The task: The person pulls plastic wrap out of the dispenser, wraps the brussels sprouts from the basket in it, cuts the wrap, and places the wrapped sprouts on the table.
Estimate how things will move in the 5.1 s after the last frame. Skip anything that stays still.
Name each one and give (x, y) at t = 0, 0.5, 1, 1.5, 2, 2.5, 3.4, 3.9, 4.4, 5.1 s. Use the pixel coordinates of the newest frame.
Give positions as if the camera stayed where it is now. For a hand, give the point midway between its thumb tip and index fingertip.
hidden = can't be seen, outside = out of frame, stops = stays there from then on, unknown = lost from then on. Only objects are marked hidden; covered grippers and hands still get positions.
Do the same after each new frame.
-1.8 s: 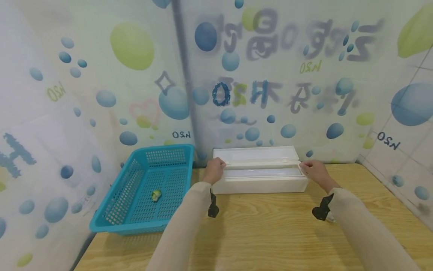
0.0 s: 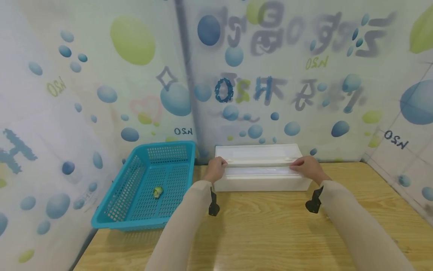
clear plastic wrap sheet: (259, 168) (260, 166) (260, 163) (261, 160) (262, 155) (265, 151) (266, 141) (267, 141) (269, 155) (275, 183)
left hand: (223, 165) (222, 164) (221, 159) (219, 151) (217, 143) (218, 133) (213, 115) (215, 116) (215, 141) (220, 196)
right hand: (288, 167) (290, 163) (293, 155) (295, 148) (301, 140) (308, 131) (315, 112) (318, 112) (329, 133) (341, 186)

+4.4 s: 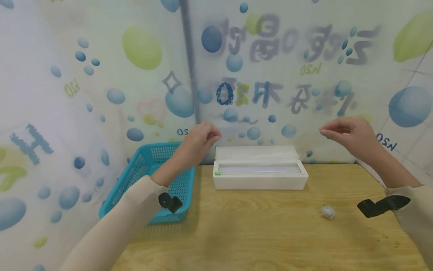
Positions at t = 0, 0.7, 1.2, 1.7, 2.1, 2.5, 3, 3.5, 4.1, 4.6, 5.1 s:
clear plastic wrap sheet: (265, 151) (270, 176) (269, 192) (269, 202) (265, 210) (265, 212) (264, 213) stops
left hand: (216, 138) (220, 186) (225, 210) (224, 236) (223, 248) (222, 254) (217, 261) (189, 257) (167, 174) (163, 158) (161, 167)
right hand: (319, 132) (330, 179) (326, 203) (322, 221) (311, 236) (307, 247) stops

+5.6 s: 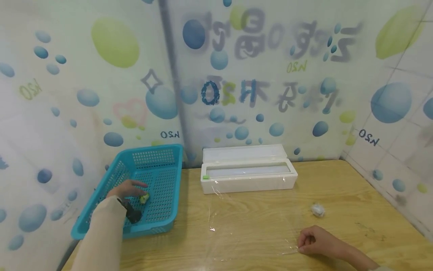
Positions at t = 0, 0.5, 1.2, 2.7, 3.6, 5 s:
green brussels sprout: (144, 198) (143, 198) (145, 196) (176, 162) (255, 227) (251, 229)
left hand: (142, 191) (139, 197) (140, 197) (174, 161) (251, 227) (234, 232)

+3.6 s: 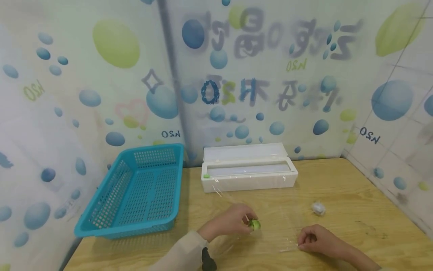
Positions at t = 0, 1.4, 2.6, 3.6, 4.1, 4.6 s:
left hand: (251, 226) (234, 230) (211, 256) (210, 223) (210, 225) (208, 226)
right hand: (297, 247) (297, 247) (297, 246) (288, 216) (287, 221) (288, 223)

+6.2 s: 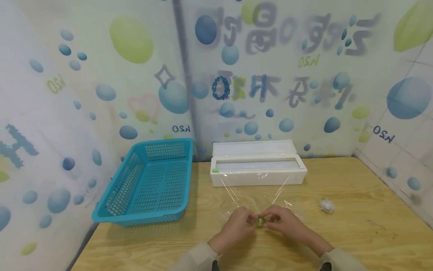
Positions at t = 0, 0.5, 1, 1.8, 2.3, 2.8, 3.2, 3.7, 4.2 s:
green brussels sprout: (260, 221) (258, 218) (256, 214) (255, 210) (254, 206) (253, 205) (254, 203) (253, 201) (254, 199)
clear plastic wrap sheet: (259, 199) (259, 196) (258, 195) (258, 191) (258, 190) (258, 187) stops
left hand: (251, 225) (249, 220) (250, 214) (251, 213) (250, 210) (252, 206) (250, 204) (249, 202) (251, 200)
right hand: (258, 221) (255, 216) (253, 214) (253, 207) (252, 205) (251, 203) (253, 203) (251, 200) (253, 197)

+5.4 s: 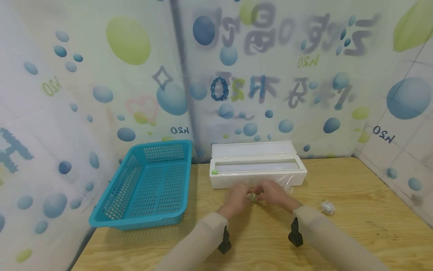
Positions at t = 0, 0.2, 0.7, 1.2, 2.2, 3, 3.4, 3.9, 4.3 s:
small green slide cutter: (214, 172) (214, 172) (214, 172) (214, 172) hidden (214, 172) (216, 173) (221, 173) (233, 172)
left hand: (248, 198) (247, 200) (246, 198) (244, 194) (226, 175) (216, 172) stops
right hand: (251, 197) (251, 197) (249, 196) (248, 193) (242, 182) (211, 173) (213, 173) (216, 173) (230, 173)

